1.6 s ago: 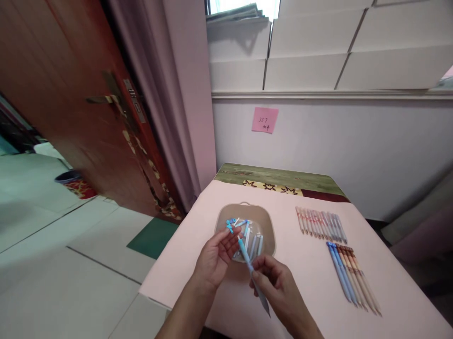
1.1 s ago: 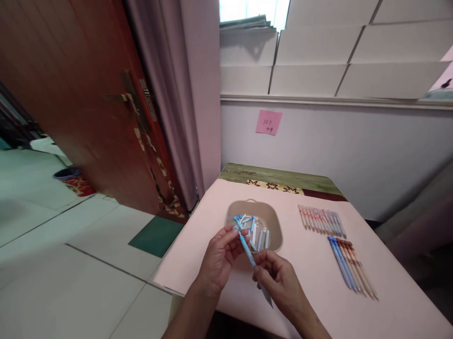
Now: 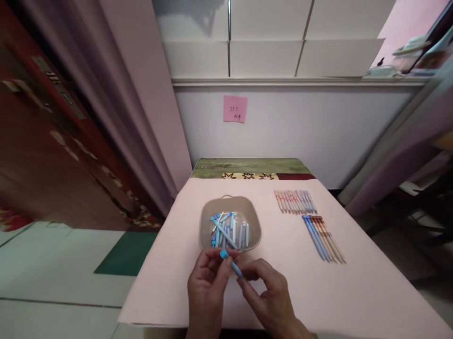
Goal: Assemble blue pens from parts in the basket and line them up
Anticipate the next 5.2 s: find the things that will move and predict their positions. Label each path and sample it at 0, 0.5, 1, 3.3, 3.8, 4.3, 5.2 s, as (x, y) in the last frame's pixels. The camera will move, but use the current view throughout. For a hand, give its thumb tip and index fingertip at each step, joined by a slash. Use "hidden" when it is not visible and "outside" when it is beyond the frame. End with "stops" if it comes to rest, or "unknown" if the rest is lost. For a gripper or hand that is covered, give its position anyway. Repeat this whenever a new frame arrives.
light blue pen: (236, 268) (259, 232) hidden (302, 224) (305, 226) (306, 227) (300, 215)
light blue pen: (224, 233) (224, 233) (222, 233) (307, 223) (310, 226) (312, 226) (301, 211)
left hand: (234, 259)/(226, 253) (198, 251)/(195, 248) (195, 258)/(195, 258) unknown
right hand: (244, 279)/(243, 280) (264, 244)/(265, 244) (231, 228)/(231, 231) (306, 234)/(311, 233) (313, 241)/(316, 244) (312, 240)/(315, 241) (269, 231)/(273, 237)

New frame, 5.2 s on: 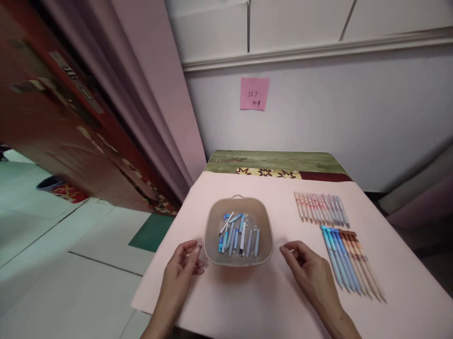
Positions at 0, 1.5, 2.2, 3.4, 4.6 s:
pale blue pointed pen barrel: hidden hidden hidden (195, 228) (226, 236)
left hand: (199, 247)/(197, 242) (226, 218)/(232, 218) (239, 227)/(233, 220) (195, 221)/(201, 219) (231, 237)/(236, 232)
right hand: (282, 249)/(286, 254) (293, 220)/(294, 226) (282, 228)/(283, 233) (226, 218)/(226, 219) (237, 225)/(233, 227)

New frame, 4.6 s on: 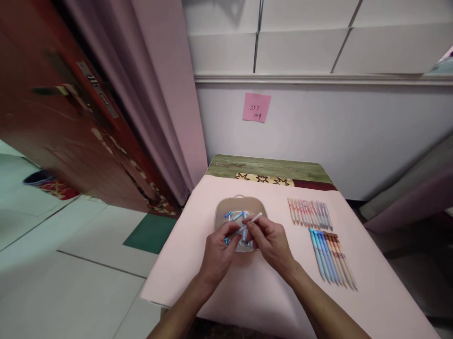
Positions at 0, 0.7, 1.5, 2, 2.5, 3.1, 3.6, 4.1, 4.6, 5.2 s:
pale blue pointed pen barrel: (236, 234) (205, 226) (199, 225) (199, 228) (204, 226) (208, 227) (208, 229) (209, 230) (208, 234) (219, 224)
left hand: (241, 235)/(245, 231) (206, 222)/(204, 214) (205, 223)/(205, 219) (210, 224)/(210, 225) (206, 225)/(211, 220) (213, 223)/(215, 218) (212, 223)/(216, 218) (212, 223)/(216, 219) (214, 227)/(217, 222) (230, 223)/(230, 219)
right hand: (248, 225)/(243, 226) (248, 220)/(245, 222) (239, 222)/(237, 221) (227, 230)/(229, 229) (234, 223)/(234, 225) (259, 212)/(259, 210) (251, 212)/(250, 212) (254, 223)/(253, 222) (239, 237)/(242, 229) (249, 222)/(252, 222)

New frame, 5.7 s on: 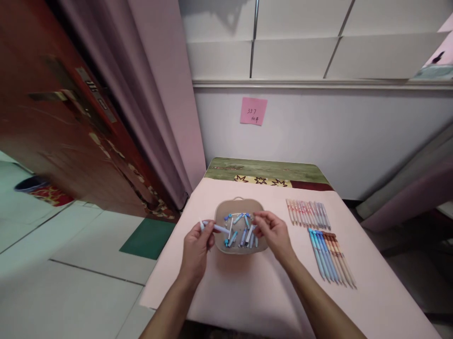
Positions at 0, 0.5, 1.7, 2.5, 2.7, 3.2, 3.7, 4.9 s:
pale blue pointed pen barrel: (202, 227) (194, 227) (204, 231) (204, 230) (200, 228) (206, 238) (192, 235) (218, 228)
lavender pen barrel: (220, 229) (212, 229) (220, 233) (236, 215) (248, 229) hidden hidden hidden
periwinkle pen barrel: hidden hidden hidden hidden hidden (222, 230) (208, 229) (231, 223)
left hand: (214, 223)/(215, 224) (206, 224)/(204, 224) (216, 230)/(210, 231) (218, 229)/(214, 224) (211, 228)/(213, 226) (223, 238)/(222, 237) (208, 231)/(208, 231) (233, 229)/(232, 227)
right hand: (256, 218)/(255, 217) (249, 216)/(248, 218) (254, 219)/(250, 218) (245, 217)/(245, 215) (250, 214)/(252, 211) (221, 223)/(223, 223) (230, 231)/(232, 224) (256, 197)/(253, 202)

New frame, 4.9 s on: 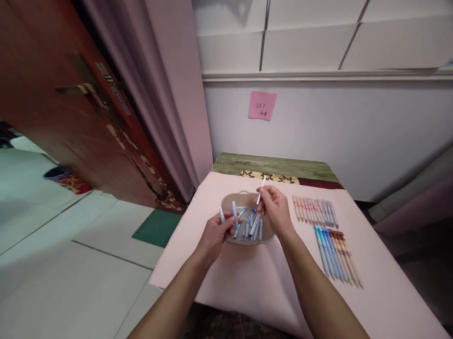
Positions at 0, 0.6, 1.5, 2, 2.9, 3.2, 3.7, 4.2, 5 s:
beige plastic basket: (247, 218) (247, 218) (247, 218) (245, 219) (253, 255) stops
pale blue pointed pen barrel: (222, 217) (233, 208) (214, 216) (211, 226) (205, 263) (205, 265) (210, 258) (219, 261) (211, 257)
light blue upper pen barrel: hidden hidden hidden hidden hidden hidden (243, 266) (243, 266) (239, 253)
left hand: (236, 217)/(235, 217) (243, 215)/(239, 214) (226, 216)/(223, 216) (224, 227)/(219, 223) (221, 263)/(217, 254) (220, 265)/(216, 256) (226, 260)/(222, 251) (222, 252)/(228, 249) (227, 256)/(225, 252)
right hand: (260, 188)/(257, 194) (261, 207)/(260, 207) (258, 209)/(255, 211) (238, 249)/(240, 246) (251, 253)/(248, 253) (245, 254)/(243, 253) (275, 234)/(266, 228) (261, 238)/(255, 235) (247, 246)/(245, 247)

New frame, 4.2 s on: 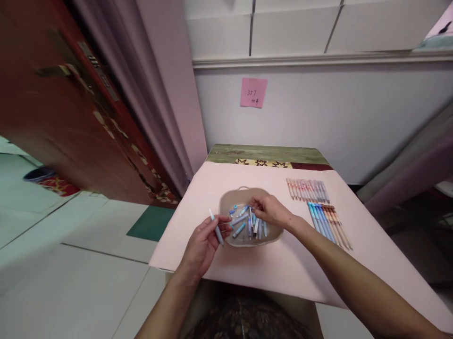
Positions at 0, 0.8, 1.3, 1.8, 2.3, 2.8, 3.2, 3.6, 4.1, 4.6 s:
pale blue pointed pen barrel: (217, 228) (209, 227) (222, 217) (228, 214) (235, 219) (231, 221) (223, 210) (226, 203) (259, 222) (273, 209)
light blue upper pen barrel: (239, 229) (237, 222) (236, 211) (246, 208) (253, 214) (248, 216) (239, 209) (239, 196) (223, 189) (251, 200)
left hand: (220, 219)/(226, 218) (225, 224)/(223, 222) (238, 212)/(238, 208) (247, 214)/(239, 211) (254, 218)/(249, 218) (251, 219)/(246, 218) (242, 207)/(239, 206) (238, 193)/(238, 192) (225, 189)/(224, 188) (238, 206)/(242, 203)
right hand: (257, 211)/(251, 209) (244, 221)/(243, 222) (240, 216)/(241, 215) (257, 204)/(258, 206) (254, 205)/(255, 203) (253, 211)/(251, 206) (248, 223)/(249, 223) (237, 218)/(239, 214) (258, 227)/(256, 221) (272, 213)/(270, 208)

